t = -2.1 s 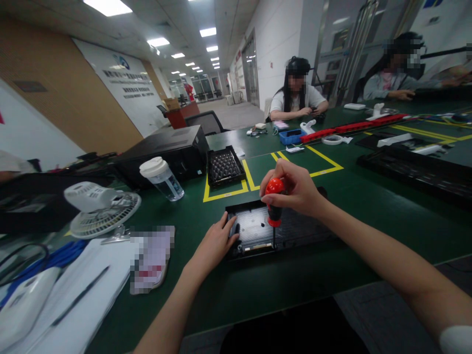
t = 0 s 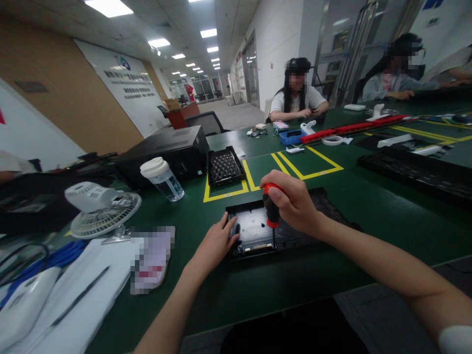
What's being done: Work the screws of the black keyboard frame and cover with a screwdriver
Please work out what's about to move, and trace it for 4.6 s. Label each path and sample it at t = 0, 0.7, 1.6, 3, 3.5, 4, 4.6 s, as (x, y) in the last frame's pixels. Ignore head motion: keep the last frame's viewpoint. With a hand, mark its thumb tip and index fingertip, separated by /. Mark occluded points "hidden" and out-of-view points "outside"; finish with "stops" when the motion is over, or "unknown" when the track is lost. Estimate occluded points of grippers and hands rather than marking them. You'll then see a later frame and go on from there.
right hand: (268, 188)/(263, 193) (272, 184)/(256, 191) (274, 189)/(259, 190) (269, 207)/(270, 187) (260, 209)/(276, 188) (254, 207)/(274, 191) (254, 200)/(265, 193)

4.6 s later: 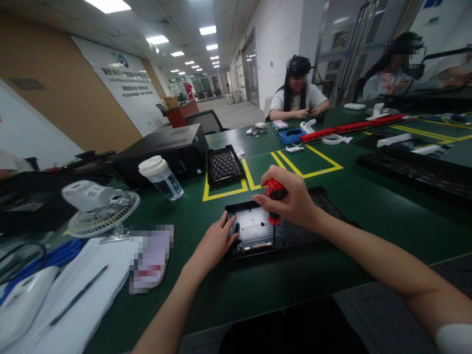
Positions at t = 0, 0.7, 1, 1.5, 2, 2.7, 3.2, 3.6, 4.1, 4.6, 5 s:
right hand: (254, 198)/(265, 192) (273, 180)/(256, 186) (269, 180)/(254, 183) (276, 184)/(260, 186) (278, 187)/(262, 186) (276, 195)/(266, 183) (269, 202)/(269, 182) (263, 207)/(270, 185) (256, 204)/(272, 187) (254, 197)/(275, 188) (255, 194)/(277, 193)

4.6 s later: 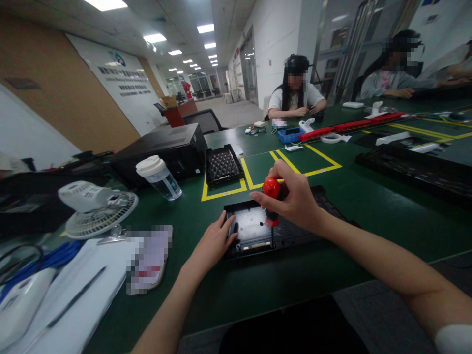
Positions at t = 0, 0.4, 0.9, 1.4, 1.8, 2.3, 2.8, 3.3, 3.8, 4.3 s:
right hand: (252, 197)/(273, 188) (253, 194)/(275, 193) (255, 196)/(275, 194) (253, 200)/(252, 191) (256, 202)/(259, 191) (277, 175)/(260, 185) (278, 180)/(260, 184) (279, 186)/(261, 187) (275, 192)/(258, 188) (272, 195)/(260, 184)

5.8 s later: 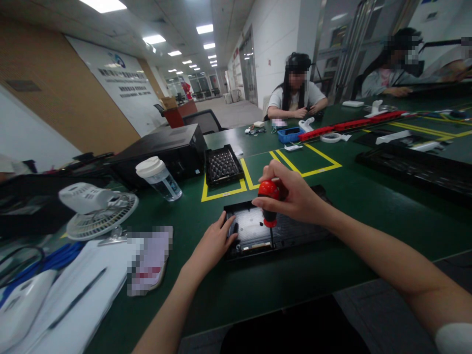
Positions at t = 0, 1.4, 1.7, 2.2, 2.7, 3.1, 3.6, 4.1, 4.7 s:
right hand: (254, 203)/(267, 188) (265, 206)/(256, 198) (262, 205)/(262, 199) (259, 202)/(259, 198) (258, 200)/(259, 197) (259, 197)/(261, 196) (260, 196)/(262, 194) (260, 195)/(261, 192) (262, 210)/(260, 183)

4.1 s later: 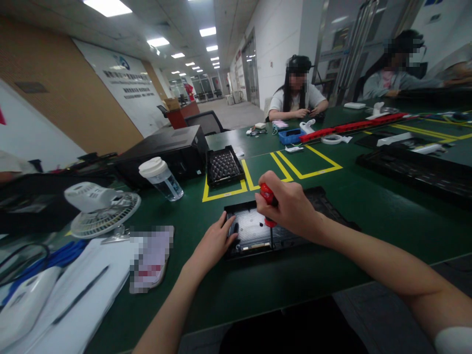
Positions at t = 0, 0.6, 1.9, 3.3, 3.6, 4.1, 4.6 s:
red and black screwdriver: (269, 207) (271, 203) (283, 188) (299, 181) stops
small black screw: (261, 224) (261, 224) hidden (250, 238) (251, 238) (250, 237) (247, 236)
left hand: (235, 234)/(235, 217) (235, 233)/(234, 215) (260, 224)/(260, 223) (252, 246)/(248, 240) (251, 244)/(249, 240) (249, 242)/(250, 239) (247, 241)/(248, 234)
right hand: (259, 195)/(261, 193) (261, 210)/(260, 184) (274, 192)/(276, 167) (297, 194)/(306, 150) (299, 195)/(306, 151) (301, 195)/(308, 148) (303, 195)/(311, 147)

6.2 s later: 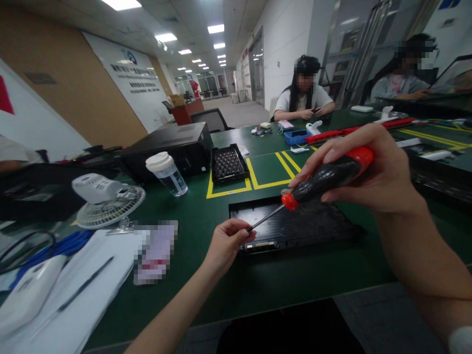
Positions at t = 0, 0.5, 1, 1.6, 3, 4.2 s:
red and black screwdriver: (320, 183) (318, 180) (285, 183) (266, 191) (256, 203) (243, 208)
small black screw: (249, 230) (249, 229) (244, 233) (248, 243) (246, 249) (244, 251)
left hand: (251, 232)/(245, 228) (245, 225)/(245, 217) (223, 210)/(224, 212) (233, 226)/(233, 219) stops
right hand: (321, 204)/(336, 158) (320, 201)/(335, 153) (289, 197)/(296, 160) (262, 195)/(265, 169) (253, 209)/(252, 183) (238, 219)/(231, 192)

